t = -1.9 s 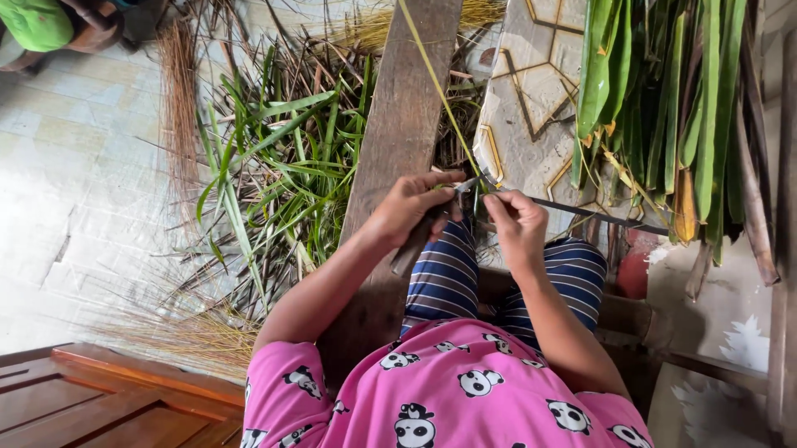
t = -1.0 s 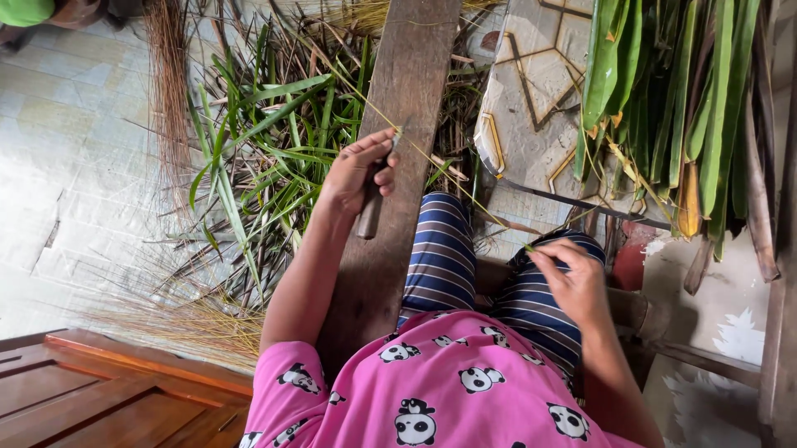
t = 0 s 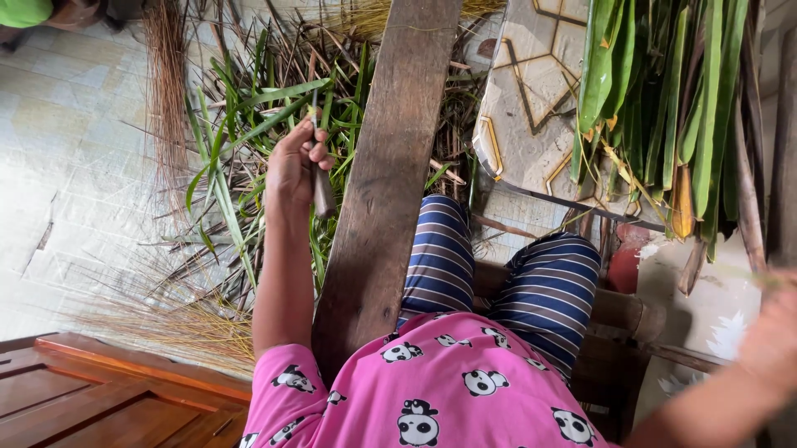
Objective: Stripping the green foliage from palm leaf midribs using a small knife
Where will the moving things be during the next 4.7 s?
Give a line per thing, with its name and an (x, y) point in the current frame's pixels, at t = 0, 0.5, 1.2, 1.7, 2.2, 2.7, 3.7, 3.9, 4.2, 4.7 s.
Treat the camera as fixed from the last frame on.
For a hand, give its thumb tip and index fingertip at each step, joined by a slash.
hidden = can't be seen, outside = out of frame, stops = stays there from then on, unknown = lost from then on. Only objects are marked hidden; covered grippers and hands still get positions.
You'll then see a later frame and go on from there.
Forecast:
small wooden-handled knife: (319, 162) (384, 204) (375, 188) (388, 195) (347, 177) (365, 189) (261, 168) (278, 179) (280, 155) (323, 166)
thin yellow palm midrib: (560, 239) (516, 197) (435, 194) (441, 195) (428, 204) (437, 180) (463, 220) (461, 202) (448, 197) (445, 198)
left hand: (311, 124)/(317, 110) (390, 163)/(402, 144) (383, 154)/(391, 142) (401, 163)/(406, 150) (354, 144)/(358, 128) (372, 156)/(382, 141) (254, 141)/(250, 125) (274, 170)/(263, 149) (293, 158)/(287, 164) (329, 169)/(316, 141)
right hand: (760, 265)/(765, 266) (428, 155)/(432, 149) (439, 201)/(437, 188) (429, 174)/(421, 169) (431, 213)/(423, 210) (442, 188)/(438, 183) (475, 226)/(470, 222) (469, 213)/(465, 211) (462, 212)/(455, 205) (457, 215)/(450, 207)

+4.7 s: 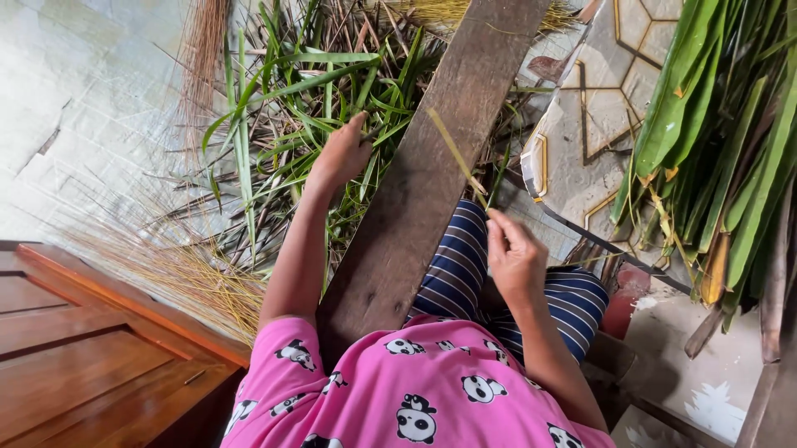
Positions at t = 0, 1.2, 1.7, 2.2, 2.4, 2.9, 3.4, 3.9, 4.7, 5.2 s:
small wooden-handled knife: (362, 141) (244, 173) (223, 347) (235, 347) (233, 345) (255, 243) (387, 197) (470, 216) (461, 216) (459, 216)
narrow green palm leaf with midrib: hidden hidden hidden (746, 46) (741, 61) (763, 50) outside (493, 35) (497, 48) (492, 47)
left hand: (368, 145)/(361, 113) (260, 158)/(265, 170) (220, 305)/(211, 312) (223, 335)/(227, 339) (224, 329)/(230, 331) (254, 207)/(262, 211) (407, 166)/(422, 152) (491, 189)/(512, 172) (485, 190)/(502, 174) (485, 191)/(502, 175)
right hand: (490, 223)/(487, 213) (649, 204)/(648, 199) (671, 85)/(678, 93) (703, 88)/(731, 81) (755, 85)/(756, 82) (743, 87)/(755, 90) (790, 110)/(780, 108) (550, 170)/(537, 179) (535, 174)/(524, 180) (532, 175)/(524, 179)

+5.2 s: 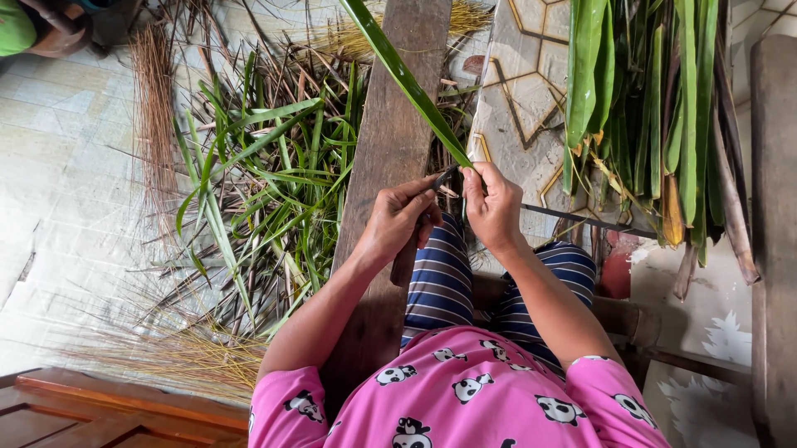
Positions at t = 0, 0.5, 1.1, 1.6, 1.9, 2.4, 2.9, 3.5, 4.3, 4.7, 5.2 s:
small wooden-handled knife: (416, 224) (408, 224) (332, 171) (257, 135) (197, 135) (438, 189) (432, 185) (454, 194) (439, 202) (437, 207) (404, 197)
narrow green palm leaf with midrib: (396, 68) (357, 74) (334, 116) (391, 151) (505, 209) (426, 53) (415, 117) (662, 38) (456, 57) (425, 66) (408, 110)
left hand: (432, 195)/(444, 176) (424, 189)/(431, 172) (336, 129)/(339, 122) (250, 98)/(260, 96) (184, 99)/(190, 92) (477, 198)/(471, 147) (453, 180)/(456, 172) (469, 198)/(467, 194) (453, 170)/(463, 157) (455, 179)/(463, 166) (423, 157)/(428, 145)
right hand: (469, 169)/(464, 174) (443, 190)/(443, 189) (480, 239)/(477, 235) (615, 266)/(617, 257) (714, 274)/(704, 275) (499, 182)/(491, 172) (473, 173)/(463, 188) (553, 131)/(548, 135) (492, 177)/(484, 175) (473, 175)/(469, 183) (468, 204)/(465, 204)

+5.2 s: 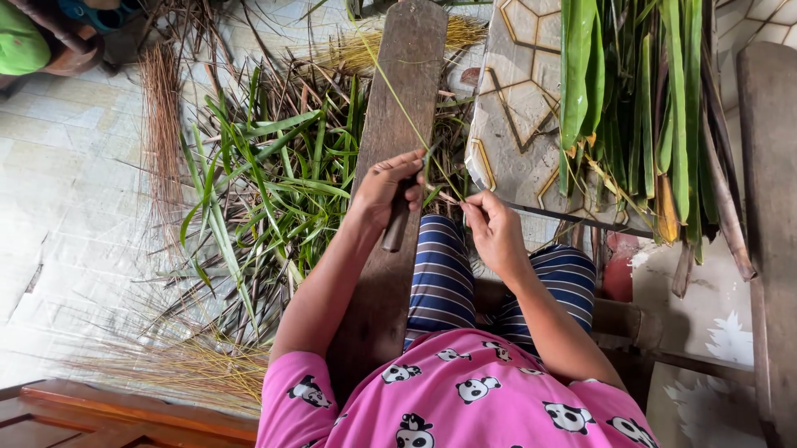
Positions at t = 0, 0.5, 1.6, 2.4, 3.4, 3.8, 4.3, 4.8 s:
small wooden-handled knife: (403, 202) (372, 164) (223, 97) (434, 212) (388, 176) (332, 140) (260, 115) (354, 181)
narrow green palm leaf with midrib: (406, 118) (405, 129) (486, 156) (414, 99) (409, 128) (429, 155) (456, 176) (687, 158)
left hand: (422, 163)/(427, 152) (383, 123)/(389, 111) (215, 57)/(212, 41) (451, 179)/(457, 167) (402, 136)/(406, 127) (341, 98)/(346, 88) (252, 72)/(256, 58) (355, 133)/(367, 130)
right hand: (466, 207)/(463, 208) (492, 228)/(486, 230) (603, 265)/(593, 263) (464, 179)/(466, 178) (495, 220)/(494, 217) (538, 246)/(536, 242) (595, 266)/(590, 256) (580, 210)/(583, 206)

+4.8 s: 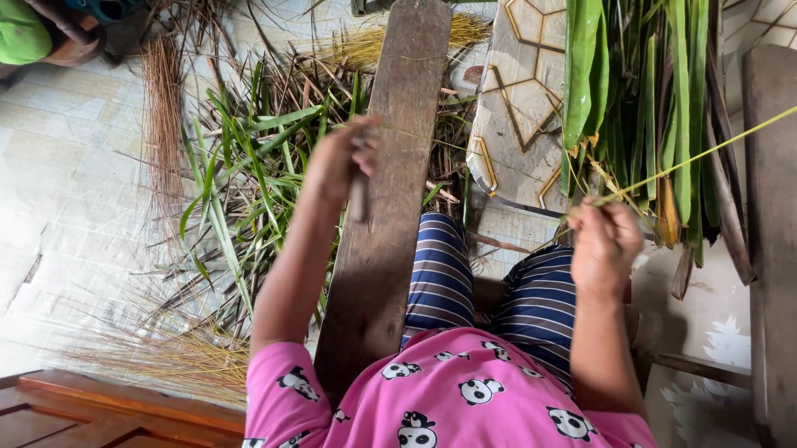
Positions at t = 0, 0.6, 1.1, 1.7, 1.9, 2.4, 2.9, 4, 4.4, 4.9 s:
small wooden-handled knife: (360, 174) (420, 210) (414, 210) (390, 196) (393, 195) (355, 179) (398, 203) (372, 174) (217, 252) (245, 398)
narrow green palm leaf with midrib: (697, 157) (546, 224) (506, 215) (466, 214) (469, 215) (478, 206) (471, 195) hidden hidden hidden
broad green palm leaf with midrib: (579, 68) (579, 68) (579, 68) (579, 68) (579, 68) (579, 68) (579, 68) (579, 68) (579, 68) (614, 77)
left hand: (362, 126)/(374, 123) (438, 173)/(445, 176) (434, 174)/(442, 166) (402, 160)/(405, 147) (406, 160)/(409, 142) (357, 140)/(353, 125) (409, 162)/(412, 153) (380, 177)/(381, 170) (237, 247)/(232, 259) (236, 391)/(223, 403)
right hand: (587, 208)/(590, 204) (447, 236)/(441, 236) (472, 201)/(467, 200) (460, 211)/(450, 218) (463, 215)/(453, 221) (478, 209)/(471, 210) (451, 190)/(448, 180) (454, 199)/(449, 178) (549, 153)/(587, 121) (581, 126)/(603, 139)

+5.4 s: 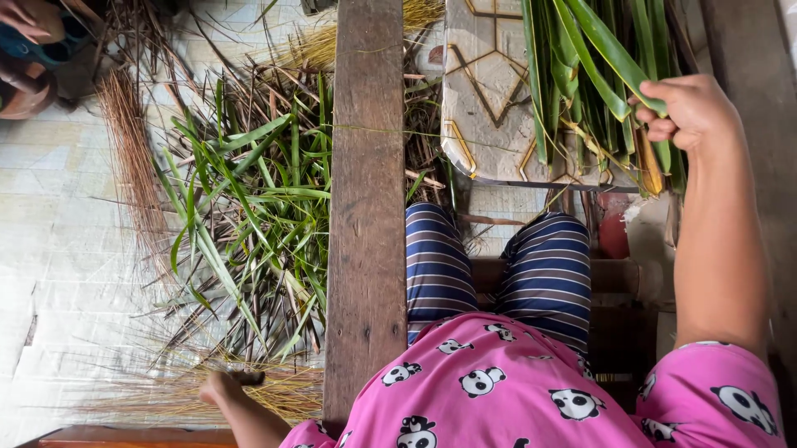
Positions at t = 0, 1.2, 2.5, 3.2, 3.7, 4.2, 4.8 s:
small wooden-handled knife: (240, 378) (400, 218) (368, 209) (255, 167) (194, 163) (283, 192) (397, 211)
broad green palm leaf with midrib: (608, 47) (365, 71) (293, 90) (295, 136) (384, 167) (404, 157) (370, 141)
left hand: (205, 395)/(207, 382) (403, 185)/(413, 168) (374, 172)/(379, 165) (242, 128)/(244, 124) (174, 128)/(181, 128) (272, 139)/(277, 138) (414, 172)/(414, 188)
right hand: (639, 88)/(636, 103) (442, 155)/(442, 171) (432, 209)/(429, 211) (531, 229)/(522, 228) (669, 217)/(660, 221) (514, 197)/(508, 182) (433, 201)/(431, 187)

